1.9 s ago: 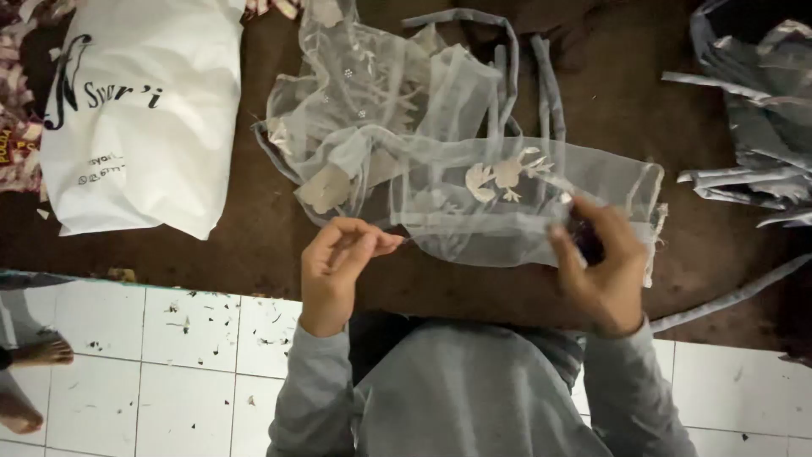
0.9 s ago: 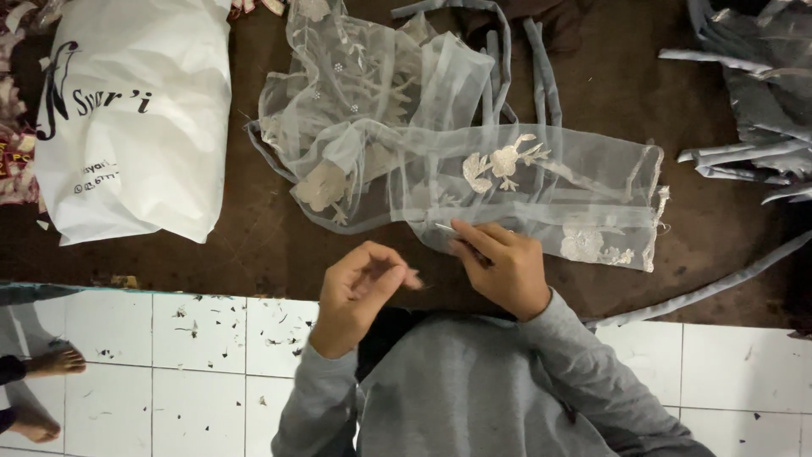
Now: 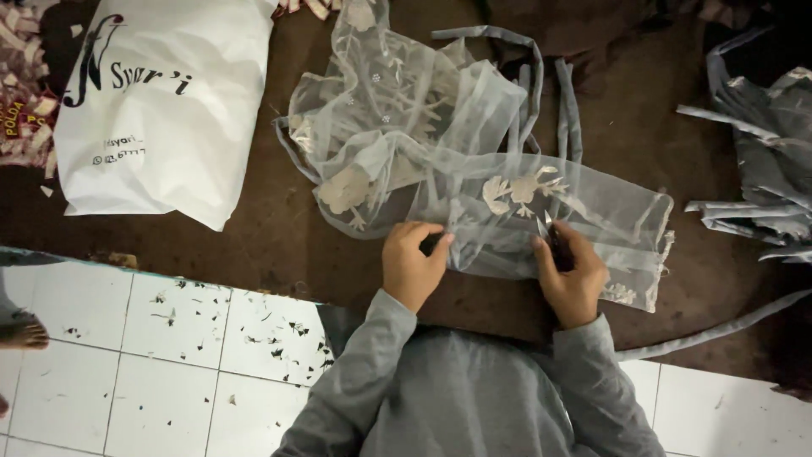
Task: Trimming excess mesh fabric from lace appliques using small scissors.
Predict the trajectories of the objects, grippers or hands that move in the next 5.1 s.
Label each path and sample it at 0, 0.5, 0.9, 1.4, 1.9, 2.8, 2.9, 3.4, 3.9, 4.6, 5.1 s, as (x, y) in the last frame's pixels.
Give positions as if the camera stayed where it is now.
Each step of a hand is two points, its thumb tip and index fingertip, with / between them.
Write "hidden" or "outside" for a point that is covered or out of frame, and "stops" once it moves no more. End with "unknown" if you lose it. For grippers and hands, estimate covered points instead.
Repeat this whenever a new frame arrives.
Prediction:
small dark blue thread snips: (552, 236) (554, 235) (488, 258) (456, 250) (454, 244) (462, 248) (458, 250) (508, 245) (463, 251) (540, 243) (591, 229)
left hand: (451, 239)/(440, 232) (439, 236)/(438, 230) (427, 237)/(429, 235) (414, 238)/(421, 237) (414, 246)/(415, 248) (410, 271)/(414, 272) (410, 274)/(413, 274) (386, 276)/(389, 275) (388, 285)/(397, 283) (343, 297)/(338, 310) (453, 244)/(450, 222)
right hand: (537, 240)/(554, 222) (541, 236)/(558, 221) (468, 263)/(478, 244) (449, 260)/(451, 242) (452, 253)/(450, 245) (454, 254)/(451, 239) (451, 256)/(448, 241) (488, 248)/(494, 228) (452, 252)/(456, 238) (518, 236)/(525, 216) (575, 223)/(597, 211)

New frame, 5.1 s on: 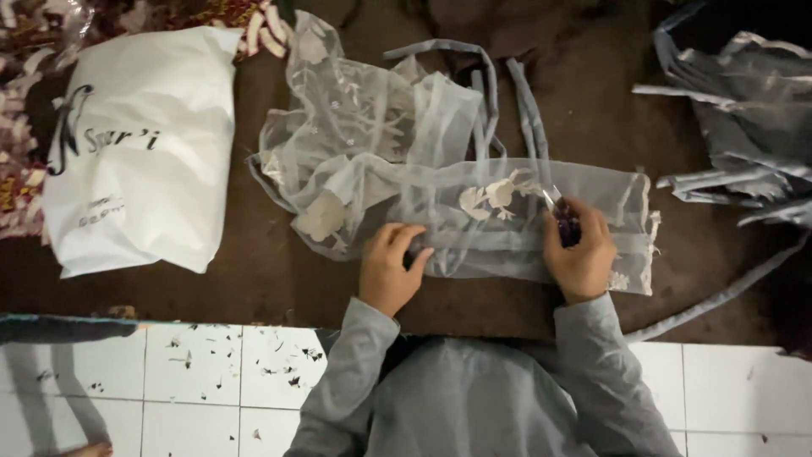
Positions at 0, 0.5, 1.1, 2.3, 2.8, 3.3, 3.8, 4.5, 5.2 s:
small dark blue thread snips: (562, 217) (559, 218) (569, 255) (518, 284) (533, 280) (543, 267) (548, 265) (443, 271) (456, 261)
left hand: (431, 251)/(423, 230) (454, 245)/(453, 238) (434, 243)/(434, 243) (438, 251)/(439, 256) (442, 252)/(443, 256) (449, 269)/(441, 263) (430, 260)/(429, 260) (408, 258)/(404, 257) (385, 266)/(385, 270)
right hand: (547, 213)/(565, 198) (540, 216)/(558, 201) (541, 242)/(567, 226) (499, 284)/(517, 267) (510, 277)/(528, 258) (520, 262)/(537, 246) (525, 259)/(537, 248) (435, 282)/(436, 260) (450, 266)/(445, 255)

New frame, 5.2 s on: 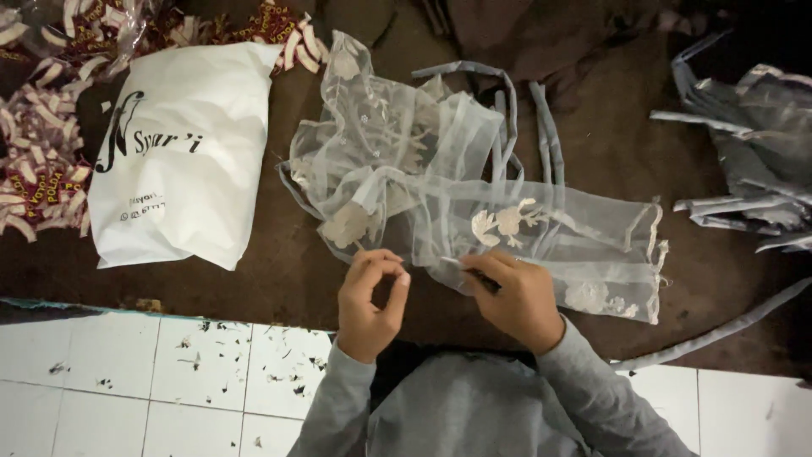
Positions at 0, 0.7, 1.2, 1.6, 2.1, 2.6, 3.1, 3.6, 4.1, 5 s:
small dark blue thread snips: (472, 272) (471, 268) (478, 278) (566, 252) (560, 245) (575, 255) (493, 256) (499, 250) (478, 282) (476, 279)
left hand: (405, 272)/(405, 276) (448, 261)/(448, 256) (459, 253)/(460, 258) (334, 292)/(317, 325) (442, 267)/(443, 262) (457, 264)/(441, 259) (443, 260)/(441, 253) (440, 267)/(442, 262) (442, 272)/(439, 270) (447, 269)/(445, 270)
right hand: (466, 276)/(462, 265) (467, 280)/(463, 262) (478, 290)/(474, 273) (546, 257)/(553, 237) (541, 245)/(558, 227) (553, 246)/(571, 231) (479, 260)/(489, 241) (484, 255)/(497, 240) (467, 287)/(471, 273) (473, 285)/(473, 273)

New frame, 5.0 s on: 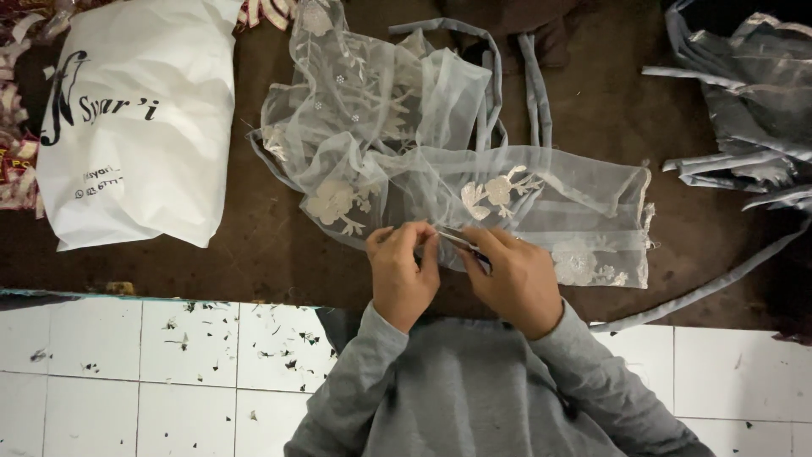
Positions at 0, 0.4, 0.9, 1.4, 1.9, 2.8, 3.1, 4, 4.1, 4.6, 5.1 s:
small dark blue thread snips: (467, 246) (464, 243) (463, 257) (459, 256) (465, 256) (472, 259) (472, 259) (519, 278) (519, 278) (595, 242) (678, 185)
sheer grey mesh garment with lace appliques: (431, 168) (432, 166) (430, 167) (432, 167) (433, 167) (436, 169) (436, 168) (436, 166) (436, 166) (433, 167) (450, 164)
left hand: (437, 237)/(434, 238) (441, 241)/(437, 239) (427, 236)/(429, 239) (430, 241)/(429, 241) (429, 241)/(432, 246) (419, 236)/(422, 236) (420, 234)/(423, 236) (406, 234)/(411, 241) (402, 239)/(404, 244) (401, 246)/(401, 219) (430, 193)/(425, 164)
right hand: (464, 252)/(464, 240) (459, 250)/(458, 233) (459, 264)/(461, 244) (456, 262)/(454, 245) (459, 260)/(459, 243) (466, 264)/(464, 248) (466, 264)/(465, 247) (532, 250)/(492, 278) (530, 249)/(494, 276) (565, 232)/(596, 193) (656, 182)/(689, 149)

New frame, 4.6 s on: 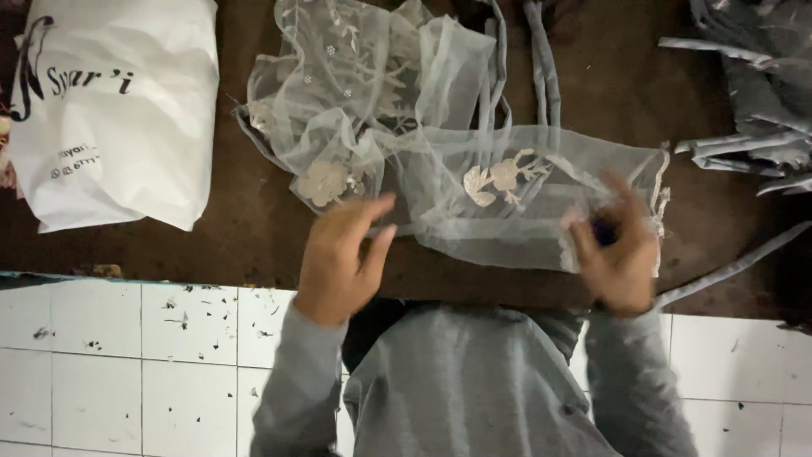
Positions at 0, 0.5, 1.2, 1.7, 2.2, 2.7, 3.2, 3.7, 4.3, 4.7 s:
small dark blue thread snips: (600, 226) (691, 166) (602, 220) (596, 232) (540, 237) (535, 231) (589, 255) (669, 190) (701, 221) (773, 209)
sheer grey mesh garment with lace appliques: (429, 145) (447, 141) (457, 152) (457, 160) (456, 162) (455, 158) (461, 179) (450, 156) (475, 193) (470, 203)
left hand: (394, 229)/(395, 200) (426, 173)/(420, 141) (520, 218)/(521, 214) (525, 217)/(518, 213) (508, 208)/(503, 203) (514, 211)/(511, 207) (489, 257)/(487, 258) (634, 181)/(642, 124) (664, 185)/(676, 159) (648, 323)/(690, 167)
right hand: (568, 215)/(603, 174) (668, 163)/(706, 127) (590, 207)/(579, 204) (579, 224)/(583, 212) (528, 244)/(536, 226) (524, 236)/(534, 227) (559, 265)/(584, 239) (655, 189)/(663, 169) (644, 225)/(648, 221) (682, 232)/(702, 220)

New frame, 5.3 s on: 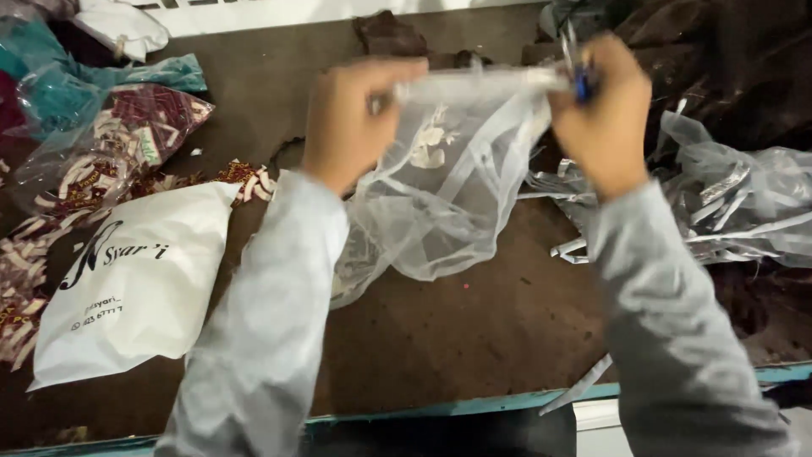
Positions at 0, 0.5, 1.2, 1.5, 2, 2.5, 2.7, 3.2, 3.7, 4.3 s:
small dark blue thread snips: (577, 69) (509, 317) (459, 314) (458, 315) (421, 362) (401, 354) (404, 358) (440, 315) (450, 313) (430, 331)
sheer grey mesh garment with lace appliques: (412, 197) (395, 256) (390, 260) (389, 257) (390, 261) (382, 262) (382, 262) (393, 261) stops
left hand: (400, 89)/(428, 72) (375, 339)/(377, 316) (384, 339)/(386, 337) (374, 337)/(376, 335) (381, 347)/(377, 335) (385, 352)/(385, 330) (388, 350)/(388, 333) (402, 324)/(404, 314) (399, 327)/(401, 322) (406, 324)/(407, 322)
right hand: (571, 92)/(575, 81) (491, 323)/(494, 295) (440, 319)/(450, 313) (443, 323)/(454, 311) (418, 350)/(409, 371) (403, 345)/(408, 375) (401, 349)/(406, 381) (411, 323)/(419, 326) (452, 298)/(427, 301) (422, 334)/(427, 329)

